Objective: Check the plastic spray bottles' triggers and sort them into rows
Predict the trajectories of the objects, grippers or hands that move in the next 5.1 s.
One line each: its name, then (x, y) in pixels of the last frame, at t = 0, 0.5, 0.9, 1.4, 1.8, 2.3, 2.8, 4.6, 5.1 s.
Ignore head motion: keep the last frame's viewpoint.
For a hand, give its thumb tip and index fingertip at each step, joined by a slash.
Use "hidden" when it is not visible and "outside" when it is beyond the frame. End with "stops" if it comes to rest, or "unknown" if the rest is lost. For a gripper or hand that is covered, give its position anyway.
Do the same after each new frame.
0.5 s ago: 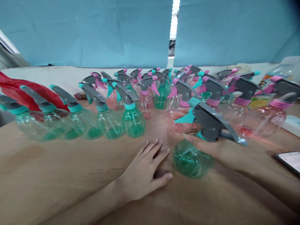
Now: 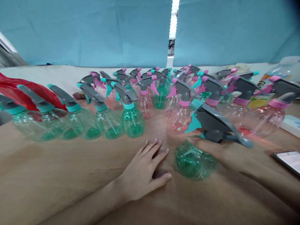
green spray bottle with teal trigger: hidden (200, 149) (200, 152) (181, 144) (171, 139) (151, 125) (153, 118) (158, 113) (158, 113)
pink spray bottle with pink trigger: (180, 112) (180, 112) (180, 112) (180, 112) (180, 112) (180, 112) (180, 112) (204, 153) (211, 150)
left hand: (171, 178)/(168, 151) (171, 177)/(168, 151) (170, 176)/(168, 151) (166, 175)/(164, 152) (154, 176)/(155, 155) (154, 175)/(153, 156) (153, 175)/(153, 156) (180, 182)/(175, 152) (211, 177)/(195, 140)

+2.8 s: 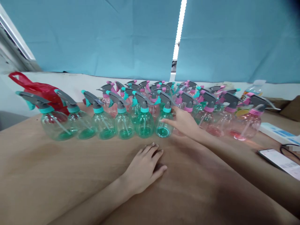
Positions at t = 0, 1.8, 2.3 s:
pink spray bottle with pink trigger: (185, 114) (207, 144) (213, 143)
left hand: (165, 168)/(163, 153) (189, 172)/(183, 148) (214, 166)/(198, 138)
right hand: (161, 120)/(169, 111) (212, 148)/(209, 136) (216, 129)/(209, 113)

